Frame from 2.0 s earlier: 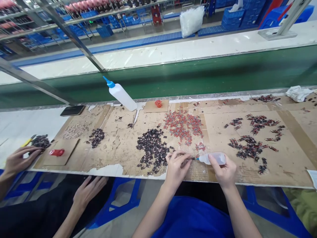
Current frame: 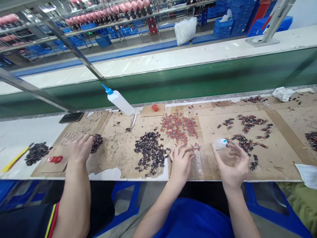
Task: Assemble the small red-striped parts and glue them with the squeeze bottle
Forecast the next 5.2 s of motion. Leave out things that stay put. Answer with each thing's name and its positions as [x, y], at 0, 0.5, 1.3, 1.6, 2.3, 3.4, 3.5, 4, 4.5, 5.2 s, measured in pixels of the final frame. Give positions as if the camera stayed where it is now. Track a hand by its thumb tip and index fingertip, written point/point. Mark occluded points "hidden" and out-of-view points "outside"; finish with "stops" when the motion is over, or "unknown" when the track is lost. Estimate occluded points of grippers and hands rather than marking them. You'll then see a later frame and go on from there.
small clear squeeze bottle with blue tip: [220, 144] [220, 144] [220, 144] [220, 144] [220, 144] [214, 152] [213, 154] [207, 154] [207, 154] [217, 141]
left hand: [191, 155]/[194, 156] [187, 160]/[188, 153] [188, 160]/[190, 159] [189, 162]/[191, 160] [192, 155]/[193, 150] [186, 160]/[188, 153] [185, 159]/[188, 151] [186, 159]/[188, 150] [186, 159]/[187, 150] [172, 148]/[176, 147]
right hand: [213, 151]/[232, 144] [195, 156]/[193, 155] [192, 160]/[191, 160] [193, 162]/[192, 163] [252, 152]/[251, 145] [213, 151]/[213, 151] [210, 152]/[211, 152] [205, 152]/[207, 156] [205, 152]/[207, 155] [212, 146]/[223, 142]

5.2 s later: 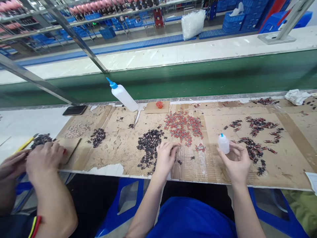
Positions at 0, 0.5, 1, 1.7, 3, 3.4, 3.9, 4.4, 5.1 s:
small clear squeeze bottle with blue tip: [224, 144] [225, 150] [226, 151] [226, 151] [226, 151] [226, 151] [229, 153] [228, 158] [219, 161]
small black plastic part: [193, 158] [193, 158] [194, 157] [196, 156] [207, 163] hidden hidden hidden hidden
small red-striped part: hidden hidden [198, 156] [197, 155] [207, 162] hidden hidden hidden hidden
left hand: [176, 148]/[180, 147] [176, 144]/[180, 146] [194, 157]/[198, 159] [193, 157]/[194, 153] [204, 165]/[208, 163] [179, 157]/[182, 157] [192, 156]/[194, 161] [192, 168]/[197, 168] [192, 162]/[196, 158]
right hand: [218, 149]/[229, 145] [217, 150]/[229, 148] [199, 161]/[196, 159] [198, 159]/[197, 157] [208, 167]/[206, 166] [234, 157]/[250, 146] [220, 157]/[229, 155] [231, 156]/[227, 156] [216, 157]/[218, 161]

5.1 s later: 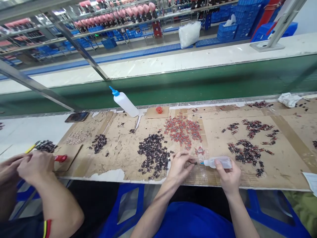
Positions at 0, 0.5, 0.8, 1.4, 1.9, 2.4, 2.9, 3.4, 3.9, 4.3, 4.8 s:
small clear squeeze bottle with blue tip: [218, 163] [214, 161] [216, 162] [221, 158] [216, 147] stops
small red-striped part: hidden hidden hidden hidden hidden [203, 154] [199, 159] [198, 161] [198, 162] [197, 161] [200, 162]
left hand: [192, 165]/[196, 161] [192, 165]/[196, 162] [192, 165]/[196, 163] [192, 165]/[196, 162] [184, 148]/[187, 149] [200, 159]/[204, 158] [191, 163]/[197, 162] [190, 161]/[195, 162] [159, 160]/[161, 153] [194, 163]/[197, 163] [197, 164]/[200, 163]
right hand: [215, 159]/[217, 163] [210, 158]/[212, 163] [213, 158]/[214, 163] [218, 158]/[222, 157] [210, 151]/[225, 142] [204, 157]/[203, 158] [202, 163]/[200, 158] [199, 164]/[197, 164] [198, 165]/[195, 165] [199, 165]/[196, 163] [202, 166]/[200, 162]

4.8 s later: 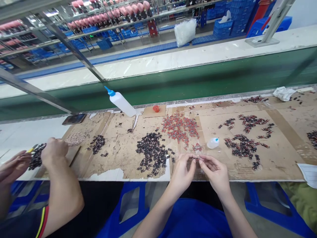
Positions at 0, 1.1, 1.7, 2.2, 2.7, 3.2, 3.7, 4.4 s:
small clear squeeze bottle with blue tip: [213, 143] [218, 145] [213, 153] [208, 153] [209, 153] [213, 151] [222, 142] [221, 142]
left hand: [194, 160]/[198, 159] [182, 157]/[187, 157] [188, 158]/[190, 152] [188, 157]/[189, 152] [187, 157]/[189, 153] [188, 157]/[189, 152] [181, 149]/[184, 147] [190, 153]/[194, 153]
right hand: [199, 161]/[198, 158] [211, 148]/[220, 147] [211, 150]/[213, 154] [205, 151]/[208, 155] [206, 150]/[208, 155] [211, 149]/[212, 151] [215, 144]/[228, 139] [197, 154]/[193, 152]

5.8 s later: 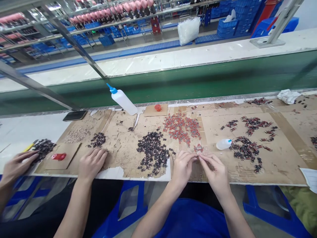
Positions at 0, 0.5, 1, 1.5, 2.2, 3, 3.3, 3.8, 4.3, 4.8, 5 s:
small clear squeeze bottle with blue tip: [223, 144] [223, 144] [223, 144] [223, 144] [217, 149] [211, 155] [210, 154] [210, 154] [221, 145] [218, 145] [218, 145]
left hand: [194, 156]/[200, 157] [198, 158]/[203, 157] [200, 160]/[205, 159] [172, 152]/[178, 152] [191, 157]/[193, 155] [190, 157]/[192, 153] [190, 157]/[192, 154] [189, 157]/[192, 154] [183, 152]/[185, 149] [178, 145]/[179, 144] [178, 143]/[180, 144]
right hand: [200, 159]/[196, 156] [202, 159]/[200, 157] [204, 161]/[201, 160] [229, 151]/[239, 143] unknown

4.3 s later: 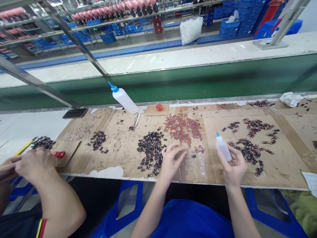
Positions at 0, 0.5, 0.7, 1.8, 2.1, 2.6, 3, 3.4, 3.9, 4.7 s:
small clear squeeze bottle with blue tip: [223, 147] [220, 147] [220, 147] [220, 147] [220, 147] [220, 147] [220, 147] [220, 147] [227, 150] [212, 159]
small black plastic part: [194, 156] [194, 156] [194, 156] [196, 156] [197, 156] [197, 157] [202, 161] hidden hidden hidden
small red-striped part: hidden hidden hidden [197, 154] [197, 155] [198, 155] [202, 159] hidden hidden hidden
left hand: [184, 153]/[186, 150] [179, 145]/[180, 145] [179, 143]/[181, 144] [192, 157]/[196, 156] [194, 158]/[198, 157] [195, 159]/[197, 157] [200, 162]/[205, 161] [174, 153]/[184, 148] [179, 152]/[189, 153] [189, 161]/[193, 157]
right hand: [218, 151]/[225, 149] [212, 151]/[229, 140] [221, 158]/[240, 148] [199, 157]/[198, 157] [198, 158]/[196, 157] [199, 160]/[196, 157] [203, 163]/[201, 161] [239, 156]/[243, 150] [218, 152]/[225, 149] [208, 156]/[209, 159]

